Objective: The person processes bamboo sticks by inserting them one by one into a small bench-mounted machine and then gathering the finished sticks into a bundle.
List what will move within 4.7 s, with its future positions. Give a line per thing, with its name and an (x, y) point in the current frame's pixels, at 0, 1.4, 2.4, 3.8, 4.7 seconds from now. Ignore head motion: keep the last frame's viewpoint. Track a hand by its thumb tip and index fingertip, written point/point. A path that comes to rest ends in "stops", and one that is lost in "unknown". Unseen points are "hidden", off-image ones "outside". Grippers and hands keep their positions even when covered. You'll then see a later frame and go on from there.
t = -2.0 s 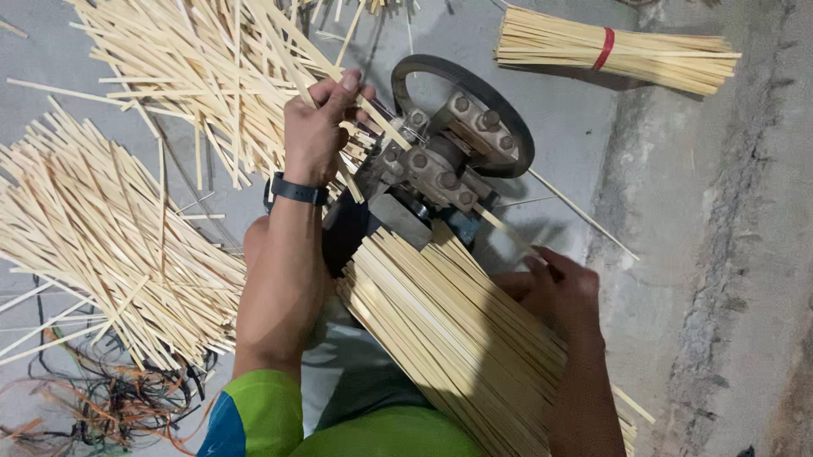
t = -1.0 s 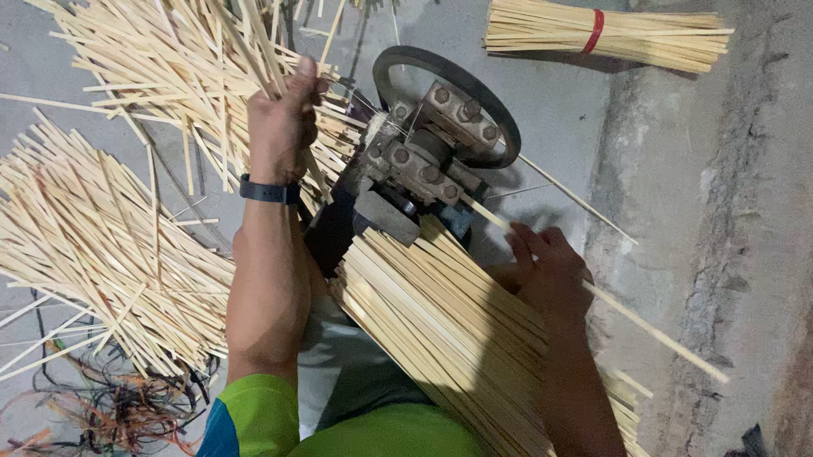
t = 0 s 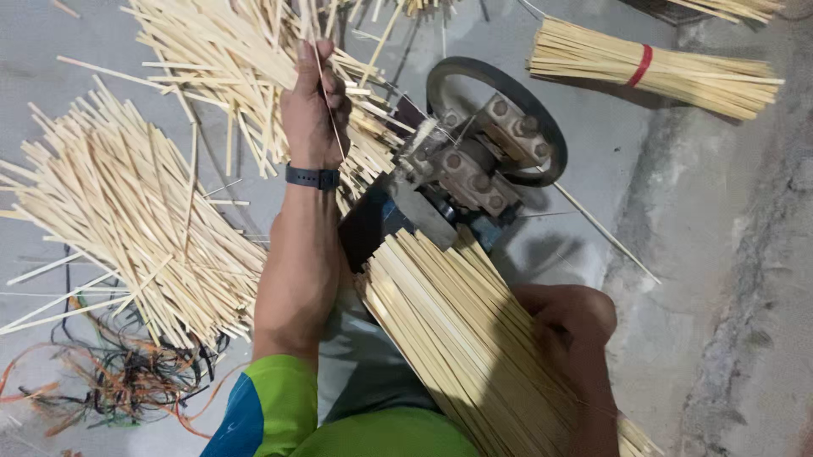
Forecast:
handful of bamboo sticks: (269, 61) (337, 62) (243, 56) (313, 58) (294, 51)
thin bamboo stick: hidden hidden hidden (622, 308) (365, 84)
left hand: (298, 45)/(328, 41) (400, 83)/(400, 79) (308, 47)/(285, 48) (359, 54)/(355, 93) (349, 48)/(365, 33)
right hand: (542, 329)/(539, 323) (541, 262)/(549, 253) (552, 265)/(554, 252) (554, 265)/(560, 255) (564, 294)/(568, 277)

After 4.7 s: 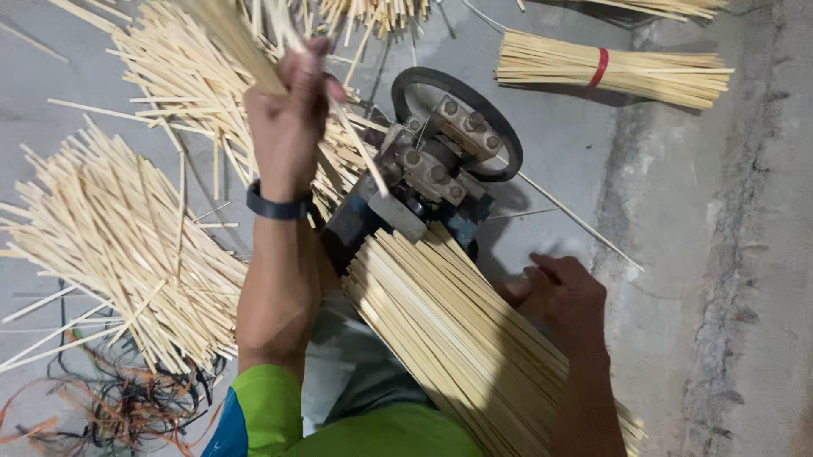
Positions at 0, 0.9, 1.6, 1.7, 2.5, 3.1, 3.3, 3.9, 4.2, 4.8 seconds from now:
handful of bamboo sticks: (258, 66) (249, 86) (304, 77) (299, 79) (318, 126) (294, 213) (165, 252) (248, 112) (309, 85) (297, 83)
thin bamboo stick: hidden (639, 331) (420, 165) (367, 111) (440, 128) (488, 269) hidden hidden hidden hidden
thin bamboo stick: hidden hidden hidden hidden hidden hidden hidden (600, 316) (565, 268) (341, 85)
left hand: (305, 60)/(320, 48) (298, 81)/(327, 90) (354, 88)/(362, 82) (349, 86)/(356, 77) (388, 186)/(398, 196) (327, 302)/(333, 318) (198, 274)/(235, 290) (303, 124)/(286, 139) (360, 104)/(356, 110) (342, 83)/(350, 82)
right hand: (530, 272)/(532, 256) (616, 315)/(613, 303) (538, 266)/(536, 253) (518, 298)/(514, 285) (504, 264)/(529, 239) (633, 250)/(631, 254) (554, 295)/(556, 295) (562, 286)/(560, 294) (528, 240)/(531, 242) (507, 317)/(504, 307)

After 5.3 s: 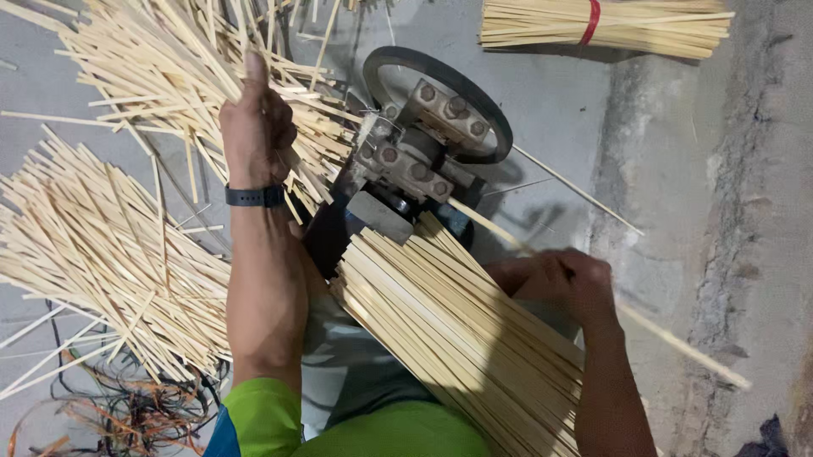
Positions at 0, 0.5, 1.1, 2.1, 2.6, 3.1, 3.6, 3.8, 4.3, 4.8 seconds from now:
handful of bamboo sticks: (226, 79) (259, 81) (159, 90) (241, 83) (189, 85) (567, 160) (221, 97) (251, 85) (260, 79) (191, 90)
thin bamboo stick: (600, 294) (377, 140) hidden hidden hidden hidden hidden hidden hidden hidden
thin bamboo stick: hidden hidden hidden (371, 137) (515, 162) (711, 195) hidden hidden hidden hidden
thin bamboo stick: hidden hidden hidden hidden hidden hidden (644, 314) (627, 295) (304, 87) hidden
left hand: (250, 57)/(263, 110) (316, 82)/(327, 96) (188, 67)/(217, 50) (301, 76)/(309, 85) (214, 15)/(247, 43) (517, 263)/(533, 257) (267, 87)/(293, 98) (306, 92)/(319, 119) (306, 77)/(324, 76) (204, 75)/(246, 74)
right hand: (544, 257)/(542, 251) (496, 220)/(496, 219) (515, 301)/(506, 287) (495, 227)/(501, 216) (523, 259)/(529, 237) (727, 197)/(692, 202) (585, 273)/(585, 274) (541, 247)/(540, 243) (515, 283)/(513, 265) (547, 308)/(549, 296)

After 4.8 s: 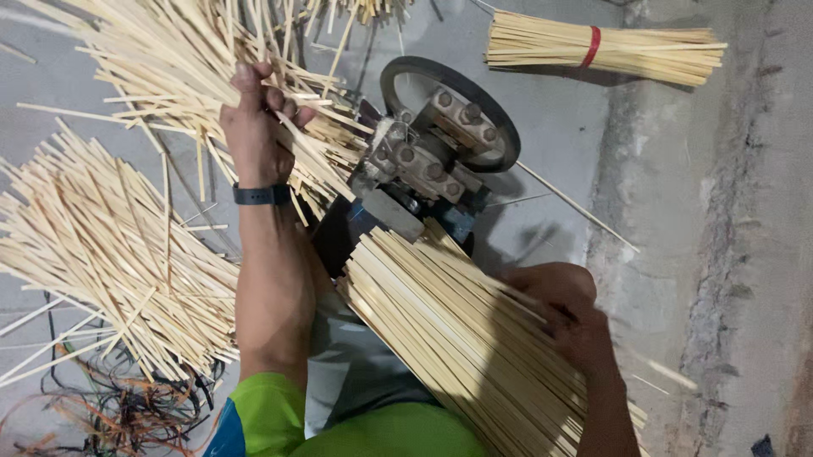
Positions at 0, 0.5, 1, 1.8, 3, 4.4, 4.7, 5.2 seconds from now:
handful of bamboo sticks: (222, 83) (275, 79) (270, 77) (177, 79) (194, 78) (187, 85) (178, 87) (251, 77)
thin bamboo stick: (578, 324) (549, 257) (315, 75) hidden hidden hidden hidden hidden
thin bamboo stick: hidden hidden hidden hidden hidden (563, 301) (583, 299) (599, 291)
left hand: (236, 69)/(273, 71) (323, 76)/(333, 95) (321, 76)/(333, 81) (238, 77)/(217, 78) (233, 68)/(262, 70) (228, 60)/(237, 50) (224, 68)/(229, 61) (301, 74)/(303, 83)
right hand: (546, 311)/(549, 299) (530, 245)/(527, 242) (510, 291)/(513, 286) (543, 257)/(540, 244) (581, 298)/(582, 286) (564, 298)/(562, 291) (570, 294)/(573, 281) (548, 263)/(552, 254)

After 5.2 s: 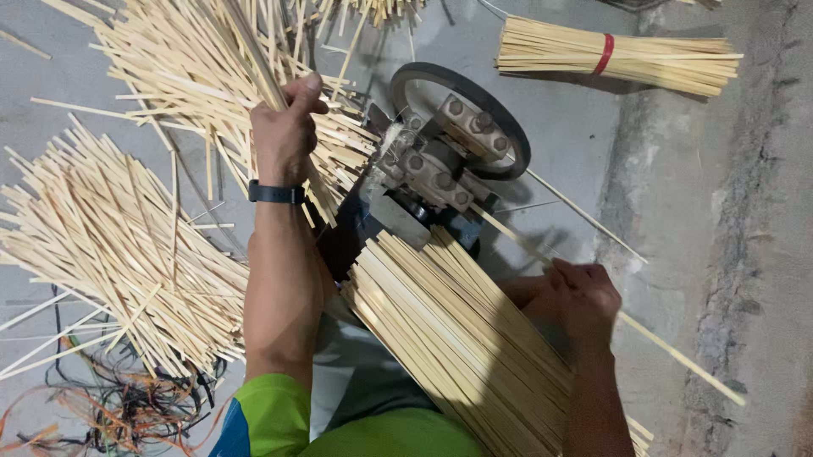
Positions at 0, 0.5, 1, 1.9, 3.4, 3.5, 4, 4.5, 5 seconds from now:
handful of bamboo sticks: (264, 79) (308, 86) (229, 80) (132, 107) (249, 82) (262, 82) (312, 88) (299, 83) (303, 84)
thin bamboo stick: (607, 306) (414, 160) hidden hidden hidden hidden hidden hidden hidden
thin bamboo stick: hidden hidden (559, 340) (598, 319) hidden hidden hidden hidden hidden
thin bamboo stick: hidden hidden hidden hidden (585, 304) (606, 305) (463, 199) hidden hidden
thin bamboo stick: hidden hidden hidden hidden hidden hidden hidden (563, 314) (504, 227)
left hand: (314, 77)/(316, 86) (355, 90)/(364, 96) (261, 64)/(294, 74) (197, 78)/(150, 73) (269, 65)/(294, 81) (303, 72)/(305, 95) (359, 98)/(363, 101) (334, 83)/(350, 96) (354, 94)/(351, 96)
right hand: (556, 275)/(560, 266) (535, 263)/(544, 251) (548, 326)/(550, 315) (569, 294)/(570, 281) (553, 282)/(556, 272) (545, 271)/(549, 259) (512, 241)/(518, 225) (551, 312)/(551, 301) (512, 237)/(517, 226)

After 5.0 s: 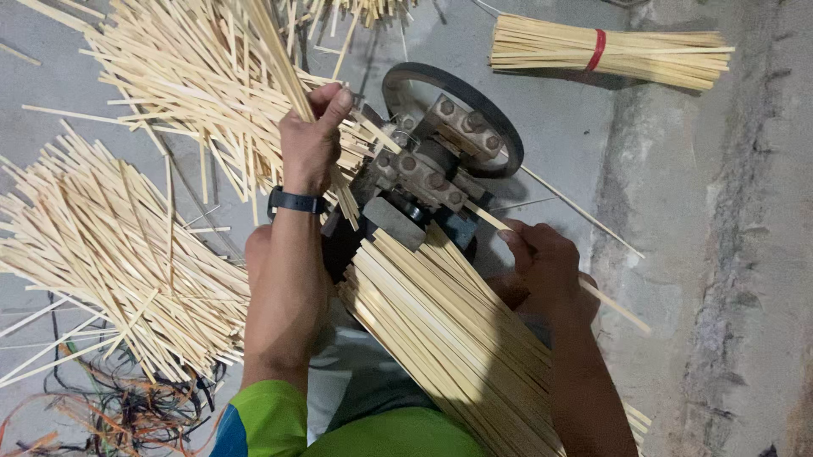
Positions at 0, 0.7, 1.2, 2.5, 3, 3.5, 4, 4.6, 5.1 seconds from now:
handful of bamboo sticks: (292, 86) (287, 85) (265, 88) (220, 90) (252, 90) (266, 92) (288, 86) (296, 92) (299, 91)
thin bamboo stick: (499, 225) (298, 82) hidden hidden hidden hidden hidden hidden hidden
thin bamboo stick: hidden hidden hidden hidden hidden (593, 348) (529, 244) hidden hidden
thin bamboo stick: hidden hidden hidden hidden hidden hidden hidden (549, 314) (497, 224)
left hand: (345, 95)/(341, 97) (318, 83)/(339, 97) (296, 75)/(299, 115) (235, 72)/(266, 72) (274, 74)/(293, 106) (281, 69)/(293, 115) (336, 92)/(336, 104) (335, 85)/(339, 112) (347, 95)/(344, 97)
right hand: (507, 235)/(511, 224) (501, 312)/(496, 299) (537, 261)/(543, 254) (513, 314)/(508, 302) (510, 296)/(504, 287) (547, 309)/(546, 296) (501, 231)/(503, 219) (532, 303)/(528, 288) (503, 237)/(511, 221)

